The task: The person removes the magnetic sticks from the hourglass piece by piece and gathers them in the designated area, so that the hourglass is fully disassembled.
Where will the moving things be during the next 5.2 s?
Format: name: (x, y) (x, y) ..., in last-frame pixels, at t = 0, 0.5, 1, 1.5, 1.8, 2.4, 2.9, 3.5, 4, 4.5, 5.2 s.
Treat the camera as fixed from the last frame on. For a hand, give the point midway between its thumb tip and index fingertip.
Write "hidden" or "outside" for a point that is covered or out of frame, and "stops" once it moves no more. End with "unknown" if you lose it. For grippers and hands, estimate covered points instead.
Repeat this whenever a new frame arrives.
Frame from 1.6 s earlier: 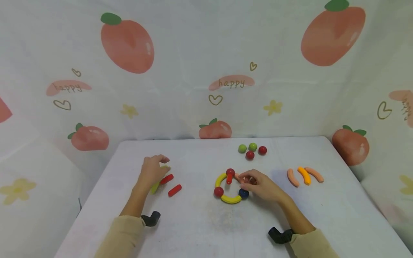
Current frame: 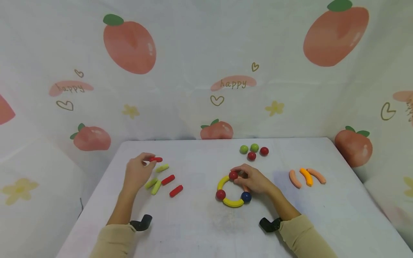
red straight magnetic stick: (156, 160) (147, 173) stops
pink curved magnetic stick: (245, 188) (245, 188) (245, 188) (245, 188) (239, 179) (243, 181) (251, 177) (255, 181) (260, 175) (273, 174) (280, 179)
dark blue magnetic ball: (246, 196) (246, 196) (246, 196) (246, 196) (246, 196) (244, 196) (246, 188) (249, 193) (241, 187) stops
yellow curved magnetic stick: (233, 204) (233, 204) (233, 204) (233, 204) (233, 204) (231, 204) (233, 198) (233, 197) (232, 197) (230, 197) (228, 195)
left hand: (152, 160) (141, 177) (156, 163) (221, 182) (225, 183) (225, 188) (223, 191) (223, 190) (222, 190) (220, 189) (218, 191)
right hand: (231, 177) (231, 178) (241, 179) (240, 184) (236, 182) (241, 179) (250, 177) (251, 179) (258, 177) (272, 177) (239, 192)

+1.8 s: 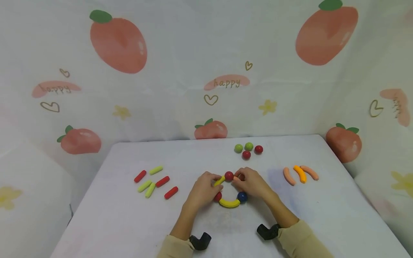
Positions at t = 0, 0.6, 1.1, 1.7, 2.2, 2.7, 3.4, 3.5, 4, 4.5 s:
pink curved magnetic stick: (237, 181) (241, 182) (249, 177) (252, 180) (256, 174) (269, 173) (275, 177) stops
dark blue magnetic ball: (242, 196) (241, 196) (242, 188) (245, 192) (237, 187) (237, 187) (239, 187) (240, 187) (255, 159) (253, 159)
red magnetic ball: (218, 196) (217, 195) (216, 194) (215, 193) (215, 193) (213, 191) (212, 190) stops
yellow curved magnetic stick: (229, 204) (228, 204) (229, 199) (230, 198) (229, 198) (227, 197) (225, 195) stops
left hand: (221, 183) (221, 189) (219, 191) (218, 190) (218, 190) (216, 190) (214, 192) stops
right hand: (232, 182) (237, 178) (245, 176) (247, 178) (253, 176) (267, 175) (235, 191) (236, 190) (253, 160) (251, 159)

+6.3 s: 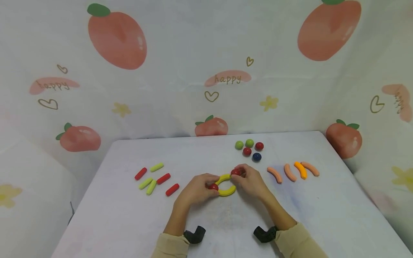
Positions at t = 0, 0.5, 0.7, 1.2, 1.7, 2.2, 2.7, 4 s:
red magnetic ball: (236, 173) (233, 156) (231, 154) stops
red magnetic ball: (214, 188) (212, 185) (212, 184) (211, 182) (211, 183) (211, 183) (211, 184) (218, 155)
yellow curved magnetic stick: (223, 178) (223, 178) (223, 177) (222, 178) (235, 178) (262, 177) stops
yellow curved magnetic stick: (227, 192) (226, 192) (226, 191) (222, 193) (221, 195) (222, 194) (224, 191) (257, 185)
left hand: (219, 187) (216, 186) (215, 186) (212, 184) (212, 185) (212, 186) (211, 187) (219, 156)
right hand: (232, 175) (230, 158) (229, 155) (222, 178) (237, 182) (265, 182) (226, 193) (262, 189)

